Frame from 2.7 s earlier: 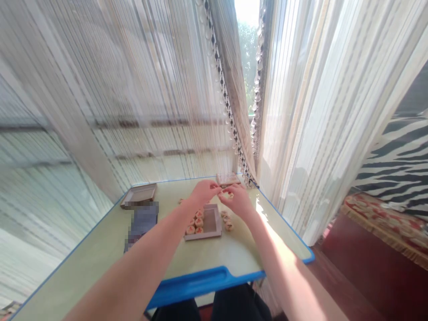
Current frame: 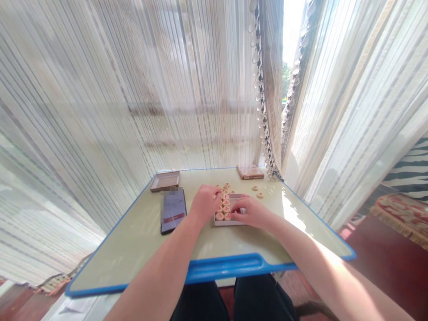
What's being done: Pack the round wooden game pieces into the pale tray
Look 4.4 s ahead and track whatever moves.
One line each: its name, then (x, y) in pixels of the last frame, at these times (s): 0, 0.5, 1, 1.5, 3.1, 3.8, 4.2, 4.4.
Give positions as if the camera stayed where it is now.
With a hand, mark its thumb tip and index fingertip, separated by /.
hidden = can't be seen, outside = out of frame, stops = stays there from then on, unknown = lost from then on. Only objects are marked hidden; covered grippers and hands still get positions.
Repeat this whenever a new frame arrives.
round wooden piece with red character: (227, 217) (228, 217) (227, 230) stops
small bunch of round wooden pieces: (257, 191) (257, 191) (257, 191) hidden (254, 200) (252, 193) (237, 190) (232, 189)
left hand: (219, 195)/(222, 195) (211, 191)/(217, 192) (209, 191)/(214, 193) (213, 194)/(219, 192) (209, 192)/(211, 189) (210, 194)/(213, 190) (200, 193)/(205, 189) (199, 194)/(204, 190)
right hand: (232, 215)/(231, 218) (232, 215)/(230, 216) (234, 210)/(231, 209) (243, 198)/(239, 193) (247, 194)/(243, 194) (244, 202)/(246, 188) (238, 192)/(234, 187) (234, 189)/(230, 185)

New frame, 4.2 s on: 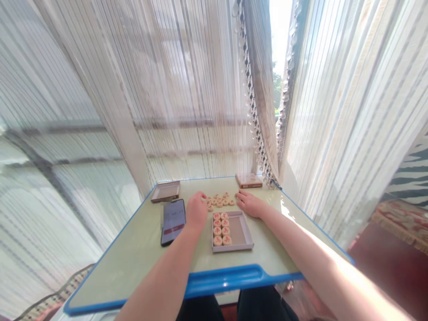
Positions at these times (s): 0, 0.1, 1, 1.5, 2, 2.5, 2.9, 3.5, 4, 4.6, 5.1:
round wooden piece with black character: hidden hidden hidden hidden hidden (231, 195) (232, 196) (232, 197) (232, 194) (237, 203) (241, 204)
small bunch of round wooden pieces: (236, 200) (231, 198) (231, 193) (232, 193) (232, 193) (232, 193) hidden hidden hidden hidden hidden
left hand: (200, 203)/(206, 199) (199, 204)/(204, 199) (199, 199)/(205, 194) (201, 204)/(205, 204) (201, 205)/(206, 206) (202, 204)/(207, 206) (214, 199)/(218, 199) (217, 199)/(219, 199) (232, 198)/(234, 196) (235, 204)/(240, 204) (231, 202)/(234, 193)
right hand: (238, 201)/(234, 196) (234, 198)/(230, 194) (233, 197)/(228, 193) (242, 194)/(236, 190) (243, 197)/(238, 195) (235, 196)/(230, 196) (235, 197)/(230, 196) (233, 196)/(232, 194) (233, 195)/(232, 192) (239, 208)/(236, 203) (242, 208)/(240, 204)

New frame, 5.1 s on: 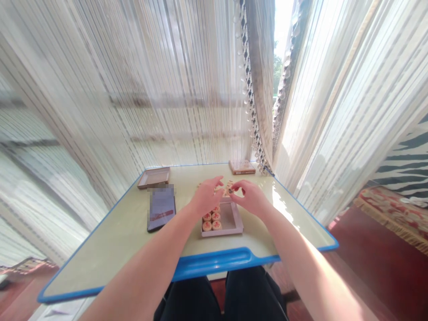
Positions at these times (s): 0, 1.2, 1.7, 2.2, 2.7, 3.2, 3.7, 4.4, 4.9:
round wooden piece with black character: (231, 190) (229, 202) stops
left hand: (221, 189)/(225, 180) (223, 196)/(227, 199) (222, 196)/(227, 199) (222, 197)/(227, 199) (222, 201)/(229, 205) (225, 203)/(230, 205) (224, 203)/(229, 205) (221, 196)/(222, 196) (210, 182)/(212, 183)
right hand: (232, 195)/(231, 190) (231, 206)/(229, 205) (231, 204)/(230, 204) (232, 204)/(233, 204) (235, 197)/(235, 197) (235, 197)/(235, 199) (236, 196)/(236, 200) (236, 197)/(236, 200) (234, 190)/(238, 199)

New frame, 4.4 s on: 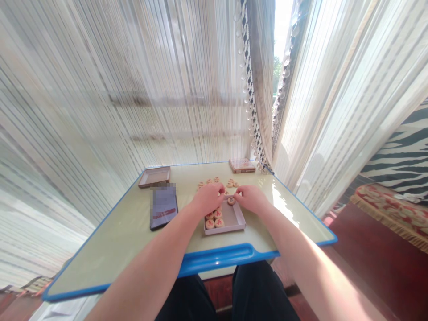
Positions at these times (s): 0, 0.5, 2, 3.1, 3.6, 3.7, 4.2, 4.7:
left hand: (222, 194)/(223, 194) (211, 180)/(213, 181) (203, 182)/(206, 180) (204, 188)/(204, 188) (193, 189)/(197, 188) (194, 190)/(197, 190) (187, 189)/(191, 190) (195, 183)/(197, 184)
right hand: (236, 194)/(236, 198) (234, 188)/(239, 197) (231, 199)/(231, 199) (235, 193)/(232, 194) (209, 186)/(201, 187) (206, 188)/(199, 191) (203, 192)/(203, 189) (197, 180)/(198, 177)

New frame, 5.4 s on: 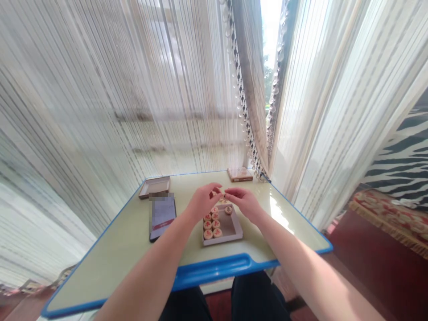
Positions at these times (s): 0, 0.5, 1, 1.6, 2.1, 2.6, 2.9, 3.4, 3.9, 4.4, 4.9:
round wooden piece with black character: (223, 193) (227, 195) (228, 200) (224, 203) (227, 206) (228, 219) stops
left hand: (221, 195)/(223, 192) (226, 199)/(228, 195) (227, 202)/(229, 200) (226, 207)/(230, 201) (221, 209)/(226, 205) (217, 206)/(220, 205) stops
right hand: (226, 195)/(224, 192) (232, 197)/(229, 193) (228, 203)/(226, 198) (227, 207)/(223, 201) (229, 211)/(225, 205) (230, 223)/(229, 219) (230, 222)/(227, 220) (231, 221)/(228, 218) (231, 218)/(231, 220) (230, 219)/(228, 219) (237, 213)/(230, 213)

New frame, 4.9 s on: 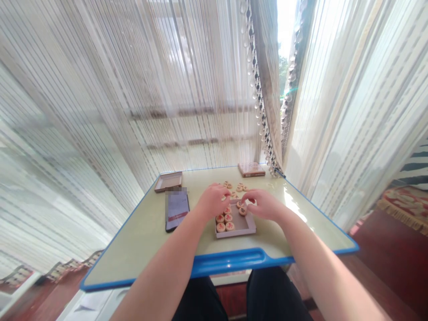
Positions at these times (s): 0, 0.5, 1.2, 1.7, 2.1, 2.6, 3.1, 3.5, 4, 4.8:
left hand: (228, 197)/(231, 199) (221, 190)/(224, 186) (216, 180)/(214, 187) (218, 180)/(211, 182) (213, 184)/(213, 183) (218, 187)/(221, 186) (219, 188)/(225, 185) (217, 187)/(223, 184) (218, 184)/(222, 184) (235, 184)/(236, 182)
right hand: (249, 207)/(242, 207) (245, 205)/(238, 200) (243, 192)/(241, 192) (242, 189)/(240, 189) (236, 181)/(231, 181) (235, 187)/(232, 188) (234, 189)/(231, 193) (238, 187)/(233, 185) (236, 190)/(232, 189) (237, 183)/(234, 177)

